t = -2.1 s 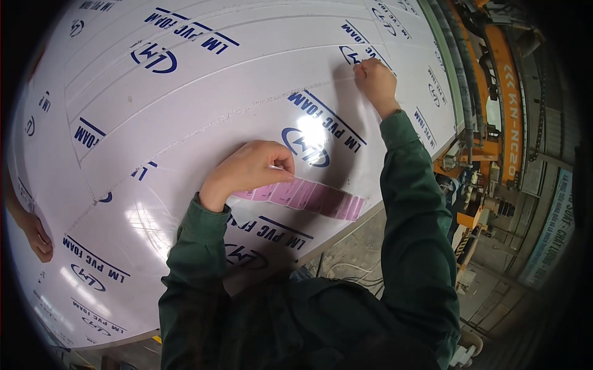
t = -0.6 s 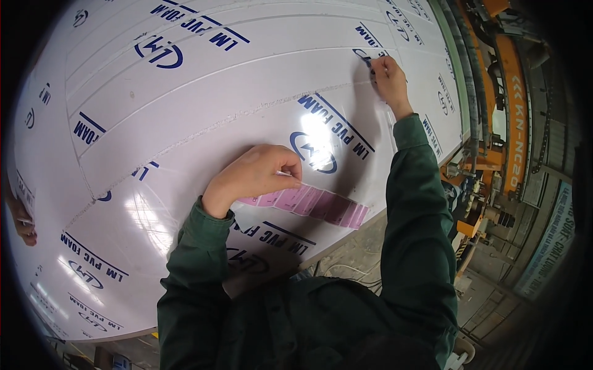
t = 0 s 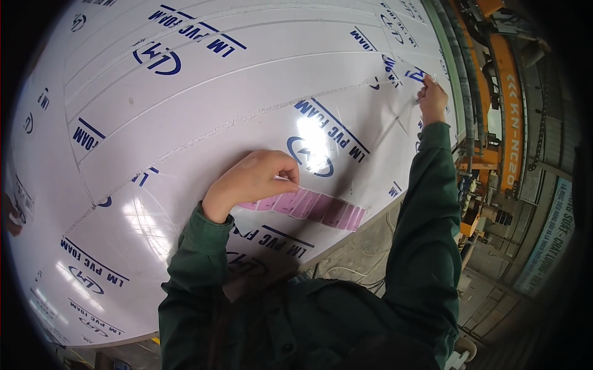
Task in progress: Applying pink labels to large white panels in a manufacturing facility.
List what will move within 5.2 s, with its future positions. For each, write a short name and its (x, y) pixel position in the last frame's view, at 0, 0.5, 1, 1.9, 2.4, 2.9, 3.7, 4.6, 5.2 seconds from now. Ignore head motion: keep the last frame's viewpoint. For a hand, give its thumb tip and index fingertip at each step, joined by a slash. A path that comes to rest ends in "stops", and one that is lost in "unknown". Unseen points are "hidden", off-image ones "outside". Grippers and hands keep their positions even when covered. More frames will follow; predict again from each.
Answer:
strip of pink labels: (298, 202) (298, 202) (299, 203) (280, 191) (245, 173) (243, 169) (243, 170) (235, 162) (219, 173)
clear printed protective film: (408, 74) (415, 84) (415, 115) (374, 192) (355, 166) (324, 151) (370, 183) (373, 201) (340, 221)
left hand: (294, 189)/(290, 184) (293, 188)/(291, 184) (293, 188)/(291, 182) (285, 176)/(281, 171) (234, 155)/(232, 154) (228, 150)/(226, 148) (205, 153)/(204, 151) (209, 151)/(207, 147) (190, 164)/(187, 161)
right hand: (425, 74)/(423, 78) (441, 83)/(438, 81) (446, 119)/(446, 129) (382, 167)/(381, 161) (386, 131)/(387, 150) (326, 170)/(322, 137) (381, 184)/(389, 190) (375, 207)/(377, 206) (317, 197)/(323, 201)

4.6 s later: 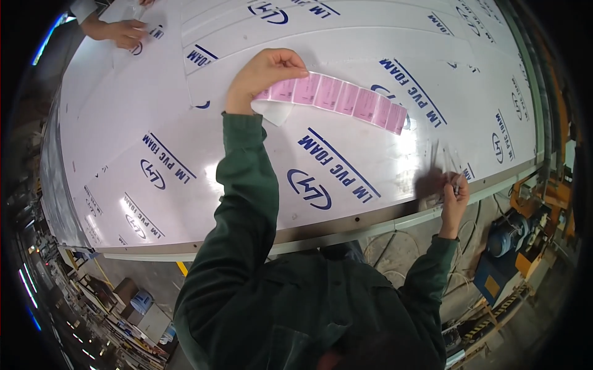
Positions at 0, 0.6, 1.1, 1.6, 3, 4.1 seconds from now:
strip of pink labels: (324, 92) (310, 99) (310, 103) (319, 104) (310, 118) (316, 114)
clear printed protective film: (445, 176) (410, 177) (419, 155) (416, 154) (380, 131) (364, 114)
left hand: (305, 78)/(304, 76) (287, 86)/(285, 86) (280, 89)/(278, 88) (323, 96)/(311, 79) (319, 108)/(318, 105) (335, 104)/(333, 99)
right hand: (447, 184)/(448, 181) (392, 148)/(398, 155) (376, 139)/(371, 118) (373, 143)/(368, 118) (355, 118)/(354, 113) (354, 102)/(344, 93)

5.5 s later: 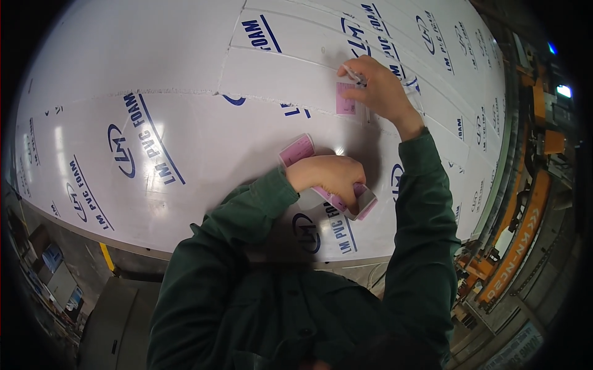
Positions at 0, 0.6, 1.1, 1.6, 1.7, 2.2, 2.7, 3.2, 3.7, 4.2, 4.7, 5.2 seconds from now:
strip of pink labels: (332, 192) (332, 193) (317, 154) (313, 148) (313, 148) (312, 149) (313, 149) (313, 148) (312, 147) (311, 148) (318, 147) (324, 145)
clear printed protective film: (361, 83) (365, 95) (373, 89) (369, 86) (369, 86) (387, 101) (362, 87) (357, 104) (362, 96) (366, 100) (337, 46) (278, 36)
left hand: (355, 214)/(346, 198) (356, 213)/(345, 198) (370, 184)/(362, 169) (371, 166)/(363, 153) (371, 166)/(364, 153) (371, 167)/(363, 154) (371, 167)/(366, 152) (370, 166)/(363, 155) (368, 166)/(363, 154) (367, 166)/(363, 152) (372, 166)/(367, 151) (372, 157)/(373, 154)
right hand: (348, 92)/(347, 75) (348, 87)/(348, 79) (365, 88)/(367, 81) (351, 83)/(354, 77) (351, 84)/(354, 77) (370, 86)/(368, 78) (348, 89)/(353, 81) (344, 103)/(352, 74) (343, 89)/(369, 69) (341, 88)/(371, 73) (324, 43)/(324, 38) (253, 27)/(258, 18)

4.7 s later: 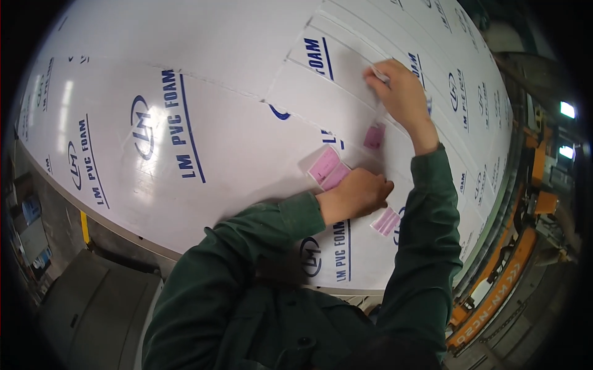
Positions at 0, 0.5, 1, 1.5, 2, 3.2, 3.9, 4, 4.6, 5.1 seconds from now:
strip of pink labels: (337, 177) (342, 176) (345, 177) (347, 178) (346, 177) (348, 176) (350, 176) stops
clear printed protective film: (382, 88) (331, 62) (324, 68) (325, 71) (328, 74) (329, 75) (330, 79) (333, 76) (334, 78) (323, 76)
left hand: (383, 205)/(382, 190) (385, 196)/(386, 194) (385, 197)/(388, 193) (383, 197)/(392, 191) (383, 198)/(393, 191) (385, 198)/(396, 190) (389, 196)/(399, 183) (387, 197)/(398, 185) (388, 195)/(393, 192) (393, 193)/(405, 184)
right hand: (371, 82)/(372, 77) (310, 46)/(316, 38) (299, 57)/(310, 54) (302, 54)/(309, 52) (305, 57)/(310, 54) (302, 55)/(313, 53) (304, 55)/(310, 56) (304, 56)/(309, 55) (308, 58)/(310, 56) (305, 55)/(316, 55)

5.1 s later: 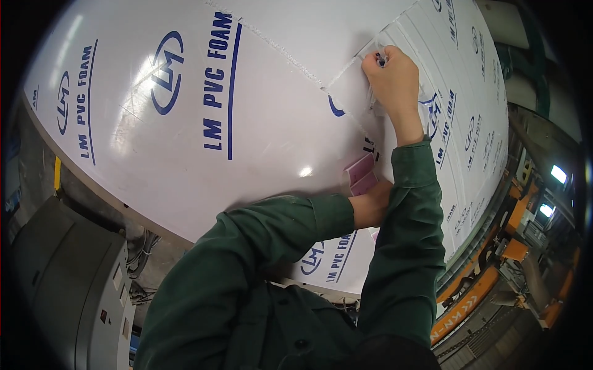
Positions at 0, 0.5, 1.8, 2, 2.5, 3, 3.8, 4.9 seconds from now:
strip of pink labels: (364, 183) (365, 183) (364, 182) (359, 158) (317, 107) (367, 118) (364, 120) (367, 123)
clear printed protective film: (378, 83) (383, 94) (390, 88) (424, 91) (395, 92) (482, 203) (431, 152) (424, 116)
long narrow white foam panel: (424, 129) (424, 129) (425, 127) (437, 110) (418, 118) (427, 126) (428, 125) (423, 120)
left hand: (398, 209)/(410, 204) (393, 211)/(396, 209) (393, 209)/(394, 206) (401, 182)/(399, 177) (385, 95)/(384, 71) (380, 91)/(382, 66) stops
right hand: (369, 57)/(377, 61) (374, 60)/(380, 67) (388, 59)/(394, 61) (433, 59)/(430, 61) (401, 64)/(398, 68) (490, 213)/(492, 207) (433, 129)/(429, 133) (420, 91)/(422, 99)

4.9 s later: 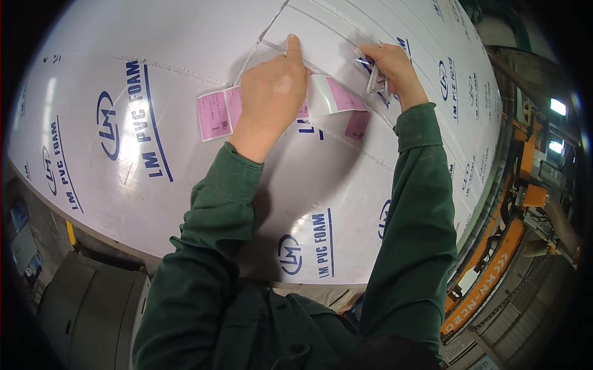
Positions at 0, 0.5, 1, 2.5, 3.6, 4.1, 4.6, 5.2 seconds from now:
strip of pink labels: (301, 104) (306, 104) (305, 105) (302, 104) (312, 111) (311, 110) (309, 109) (307, 106)
clear printed protective film: (375, 76) (378, 85) (377, 82) (384, 78) (381, 89) (406, 110) (477, 209) (490, 281)
long narrow white foam panel: (366, 79) (366, 79) (366, 79) (366, 79) (366, 79) (366, 79) (366, 79) (385, 108)
left hand: (304, 70)/(296, 41) (305, 72)/(296, 41) (305, 73)/(296, 41) (304, 73)/(295, 41) (314, 81)/(322, 59) (314, 80)/(322, 59) (312, 78)/(321, 59) (310, 77)/(322, 56)
right hand: (360, 50)/(367, 59) (362, 61)/(371, 62) (363, 54)/(372, 58) (381, 64)/(378, 57) (374, 64)/(382, 70) (434, 101)/(427, 97) (488, 225)/(489, 221) (502, 308)/(502, 309)

